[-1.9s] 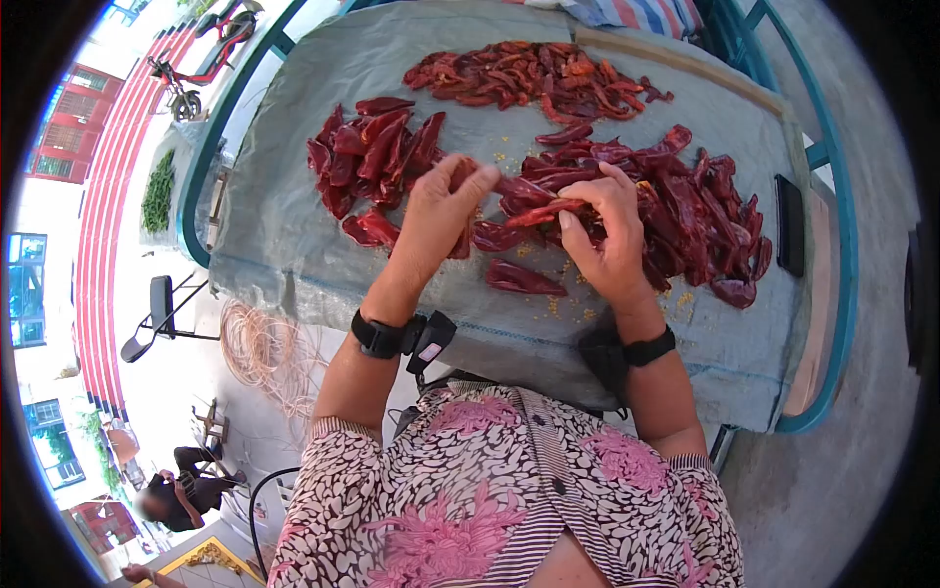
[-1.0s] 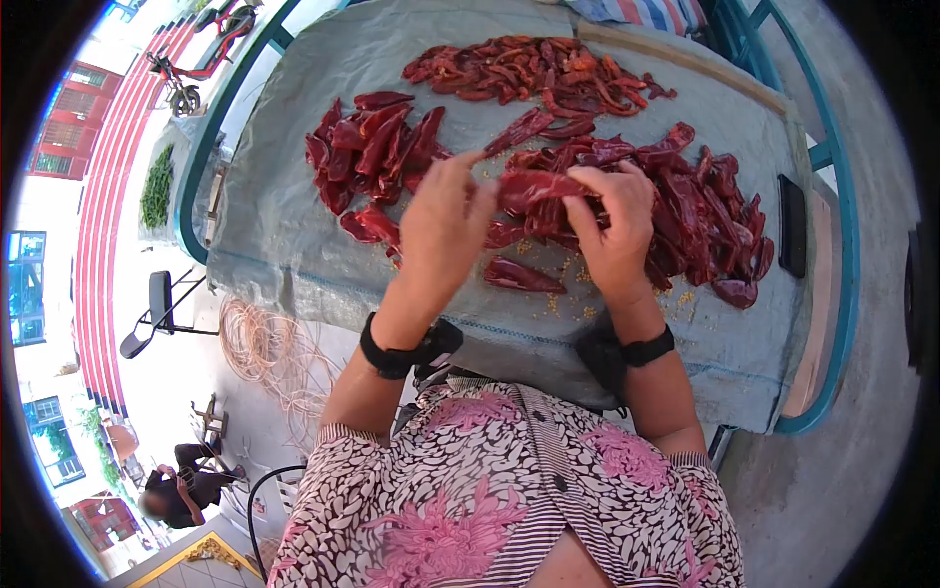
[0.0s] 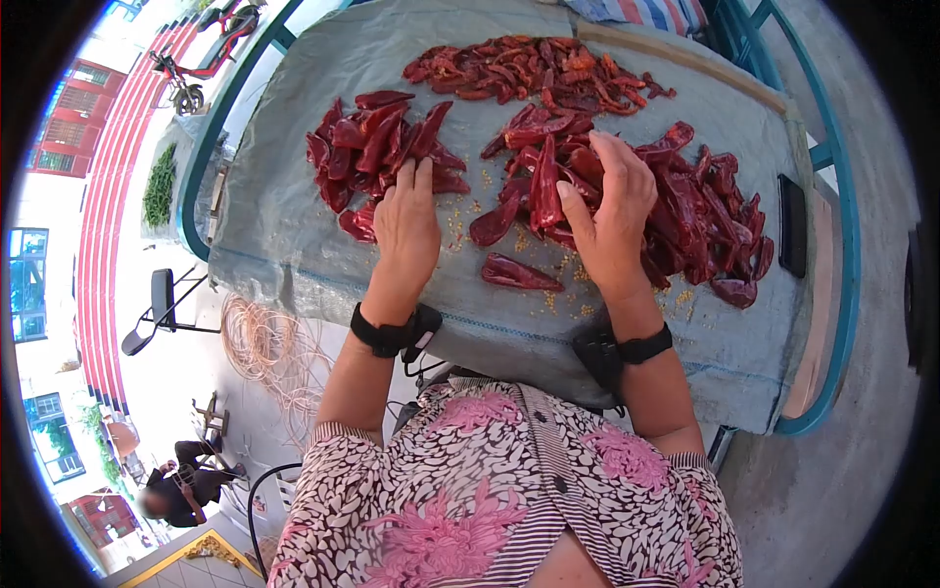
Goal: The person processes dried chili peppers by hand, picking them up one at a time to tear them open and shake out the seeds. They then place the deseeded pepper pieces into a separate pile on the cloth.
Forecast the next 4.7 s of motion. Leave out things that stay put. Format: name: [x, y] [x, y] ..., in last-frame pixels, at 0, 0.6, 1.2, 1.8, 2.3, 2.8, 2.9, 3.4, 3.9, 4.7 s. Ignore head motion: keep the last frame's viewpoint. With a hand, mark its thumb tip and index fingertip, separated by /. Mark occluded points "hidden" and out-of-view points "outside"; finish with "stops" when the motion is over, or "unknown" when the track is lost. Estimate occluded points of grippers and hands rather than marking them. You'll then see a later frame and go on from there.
red dried chili: [446, 182] [523, 199] [563, 150] hidden hidden hidden hidden hidden hidden hidden
red dried chili: hidden hidden hidden [501, 204] [497, 172] [475, 166] [475, 166] hidden hidden hidden
long red dried chili: [430, 128] [430, 128] [430, 128] [430, 128] [430, 128] [438, 136] [464, 146] [513, 150] hidden hidden
pointed red dried chili: [448, 159] [448, 159] [448, 159] [448, 159] [448, 159] [448, 159] [448, 159] [453, 168] [467, 174] [520, 155]
left hand: [419, 199]/[427, 166] [498, 221]/[514, 196] [395, 159]/[381, 140] [470, 227]/[472, 207] [431, 185]/[431, 163] [416, 181]/[425, 153] [423, 201]/[437, 170] [419, 193]/[431, 161] [428, 180]/[441, 157] [392, 173]/[383, 134]
right hand: [566, 181]/[594, 136] [535, 217]/[529, 172] [581, 178]/[597, 142] [515, 225]/[504, 178] [524, 188]/[519, 164] [531, 160]/[526, 120] [495, 170]/[484, 131] [531, 165]/[522, 144] [489, 188]/[489, 149] [526, 158]/[520, 126]

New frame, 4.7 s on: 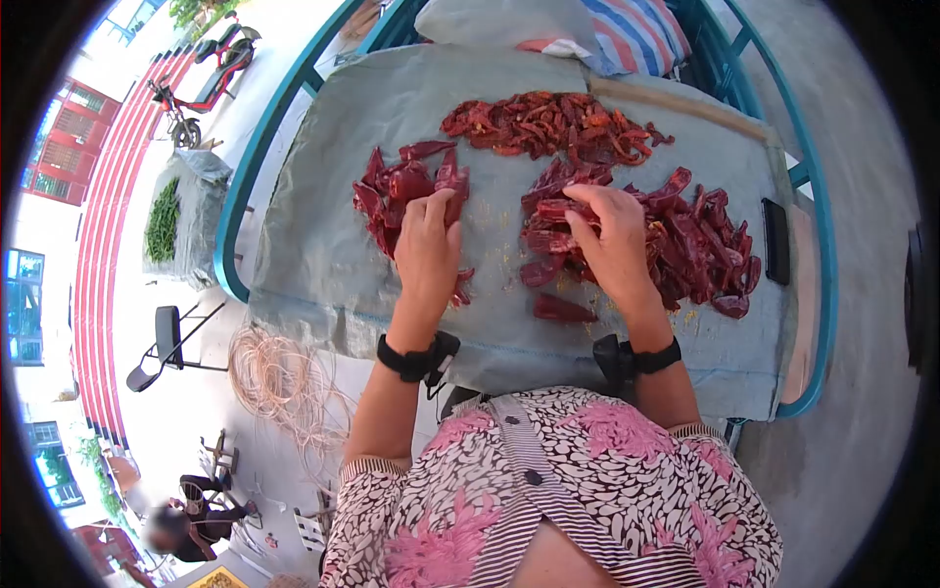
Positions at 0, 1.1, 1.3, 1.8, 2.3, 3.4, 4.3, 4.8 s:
long dark dried chili: hidden [448, 212] [506, 247] [527, 244] [547, 198] hidden hidden hidden
dark red dried chili: hidden hidden hidden hidden hidden hidden [462, 205] [525, 224]
left hand: [453, 225]/[446, 190] [441, 249]/[427, 212] [496, 272]/[496, 229] [525, 278]/[508, 246] [439, 239]/[432, 212] [470, 208]/[473, 191] [460, 232]/[452, 199] [477, 320]/[489, 283]
right hand: [572, 216]/[570, 191] [565, 228]/[552, 195] [534, 251]/[510, 216] [540, 242]/[535, 220] [567, 207]/[569, 181] [584, 200]/[586, 169] [557, 220]/[548, 202] [551, 234]/[543, 214]

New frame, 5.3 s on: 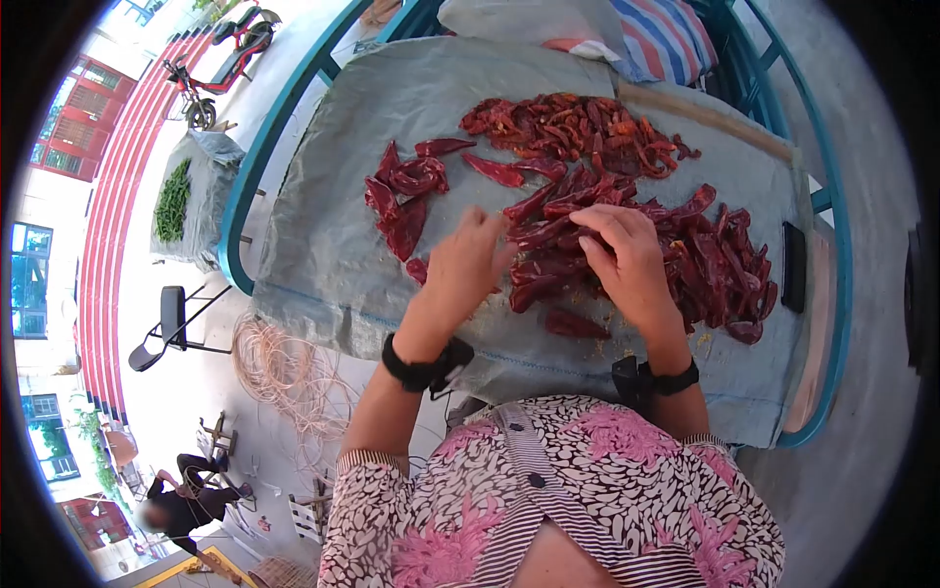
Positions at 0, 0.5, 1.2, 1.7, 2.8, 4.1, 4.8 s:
bright red dried chili: [495, 169] [500, 198] [537, 235] hidden hidden hidden hidden
red dried chili: hidden [479, 284] [471, 284] [468, 294] [523, 254] hidden hidden
red dried chili: hidden hidden hidden hidden [474, 290] [499, 261] hidden
left hand: [504, 257]/[505, 226] [489, 196]/[496, 182] [455, 281]/[449, 244] [452, 294]/[452, 280] [470, 287]/[467, 272] [475, 283]/[483, 267] [404, 243]/[381, 213]
right hand: [588, 242]/[579, 216] [583, 245]/[574, 223] [561, 244]/[549, 217] [530, 277]/[515, 256] [557, 257]/[548, 239] [536, 271]/[536, 233] [525, 233]/[522, 194]

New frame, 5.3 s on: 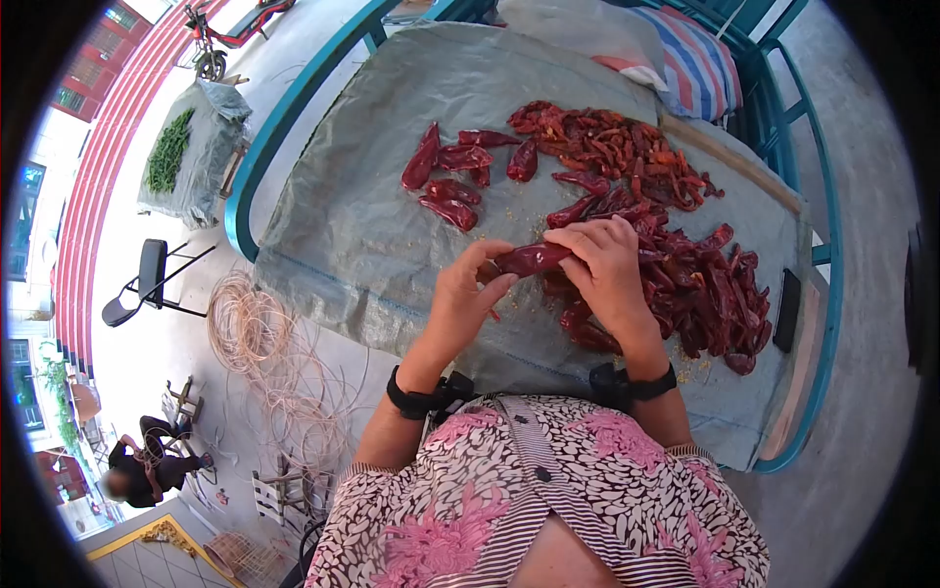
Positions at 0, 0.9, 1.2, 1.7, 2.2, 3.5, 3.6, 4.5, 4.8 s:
red dried chili: [451, 213] [526, 254] [562, 221] hidden hidden hidden hidden hidden hidden
curved red dried chili: [452, 191] [452, 191] [460, 201] [512, 234] [552, 228] hidden hidden hidden hidden
tapered red dried chili: [421, 159] [421, 159] [421, 159] [421, 159] [421, 159] [421, 159] [421, 159] [422, 164] [517, 232]
wrinkled red dried chili: [464, 157] [464, 157] [464, 157] [464, 157] [464, 157] [488, 171] [495, 178] hidden hidden
left hand: [513, 279]/[507, 248] [515, 260]/[495, 230] [459, 225]/[452, 190] [499, 252]/[501, 226] [499, 238]/[501, 211] [491, 200]/[489, 186] [496, 202]/[497, 190] [424, 190]/[416, 161] [495, 237]/[503, 218]
right hand: [561, 263]/[553, 236] [538, 276]/[533, 232] [570, 236]/[575, 196] [556, 249]/[556, 219] [571, 243]/[575, 215] [584, 228]/[597, 207] [578, 226]/[597, 198] [550, 248]/[549, 229] [544, 245]/[548, 216]

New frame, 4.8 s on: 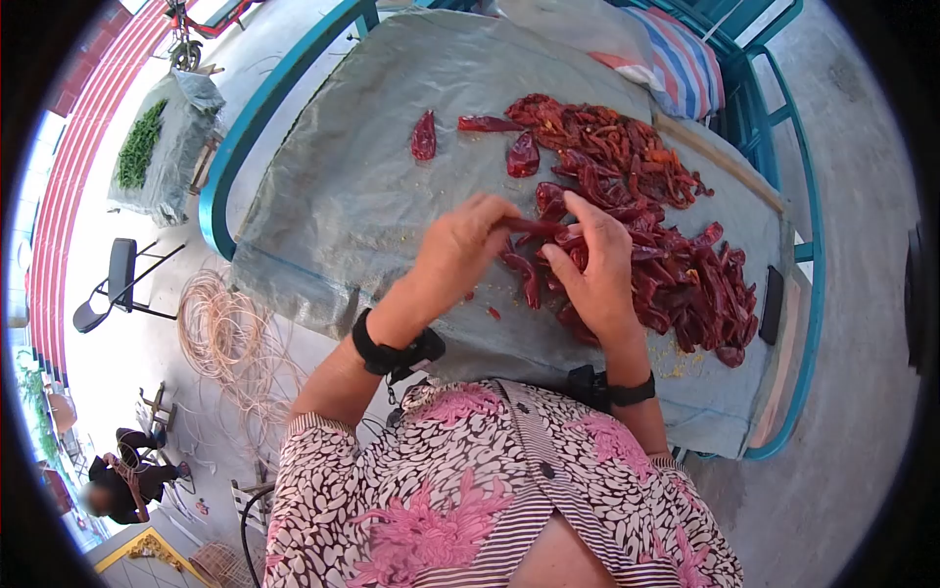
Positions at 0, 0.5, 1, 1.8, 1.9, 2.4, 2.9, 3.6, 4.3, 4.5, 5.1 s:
tapered red dried chili: [532, 226] [548, 207] hidden hidden hidden hidden hidden hidden hidden hidden hidden
short red dried chili: [423, 137] [426, 129] [537, 178] [556, 210] [555, 202] [554, 214] hidden hidden hidden hidden hidden
narrow red dried chili: [488, 123] [488, 123] [488, 123] [511, 145] [514, 137] [482, 118] [493, 138] hidden hidden hidden hidden
stubby dark dried chili: [521, 154] [521, 154] [521, 154] [521, 154] [521, 154] [521, 154] [530, 149] [493, 136] [495, 146] [489, 147] hidden
long dark red dried chili: [503, 234] [503, 234] [503, 234] [503, 234] [503, 234] [503, 234] [503, 234] [503, 234] [503, 234] [502, 241] [461, 191]
left hand: [502, 232]/[512, 212] [446, 174]/[444, 152] [490, 194]/[506, 191] [483, 167]/[491, 158] [483, 164]/[490, 156] [462, 170]/[475, 148] [542, 185]/[548, 168] [493, 140]/[495, 130] [485, 168]/[506, 140] [471, 225]/[498, 202] [453, 212]/[454, 179]
right hand: [556, 240]/[561, 211] [561, 224]/[567, 198] [561, 224]/[574, 188] [578, 231]/[580, 210] [578, 227]/[583, 204] [587, 226]/[598, 196] [598, 242]/[604, 214] [606, 257]/[609, 234] [598, 258]/[597, 245] [592, 258]/[591, 247] [595, 237]/[598, 214]

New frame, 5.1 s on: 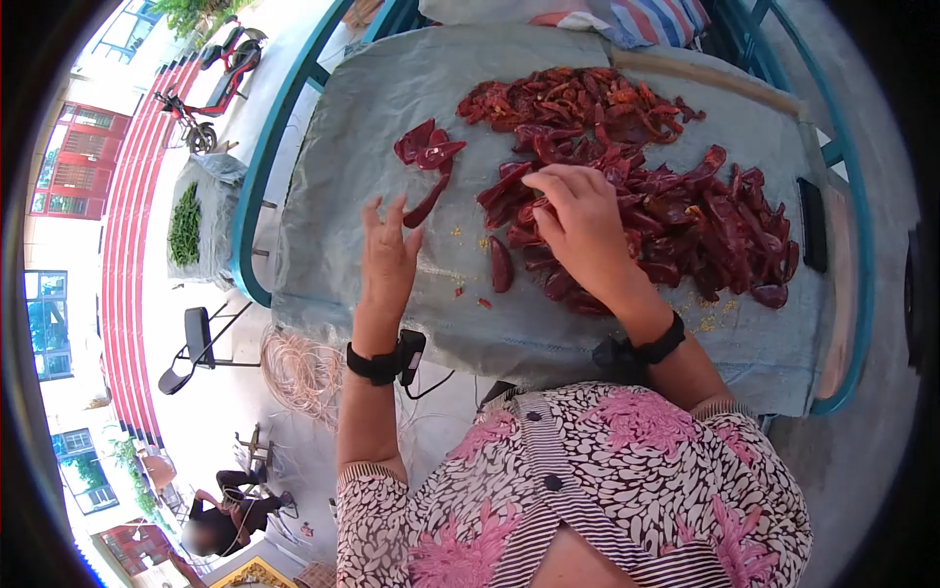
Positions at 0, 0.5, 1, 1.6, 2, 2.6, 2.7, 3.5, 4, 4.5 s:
small red dried chili: [499, 265] [493, 268] [472, 237] [482, 213] hidden hidden hidden hidden hidden hidden
glossy red dried chili: hidden hidden [506, 176] [506, 176] [506, 176] [517, 170] [525, 171] [443, 192] stops
left hand: [416, 224]/[405, 196] [505, 272]/[499, 236] [483, 247]/[482, 207] [493, 228]/[489, 189] [496, 237]/[495, 198] [507, 189]/[507, 159] [513, 192]/[517, 165] [471, 239]/[473, 207] [456, 216]/[439, 183] [453, 226]/[440, 191]
right hand: [543, 207]/[531, 183] [522, 185]/[516, 173] [526, 227]/[522, 216] [560, 215]/[551, 197] [550, 218]/[542, 193] [547, 223]/[535, 211] [556, 221]/[546, 208] [544, 174]/[558, 169] [551, 164]/[552, 142] [557, 162]/[556, 129]

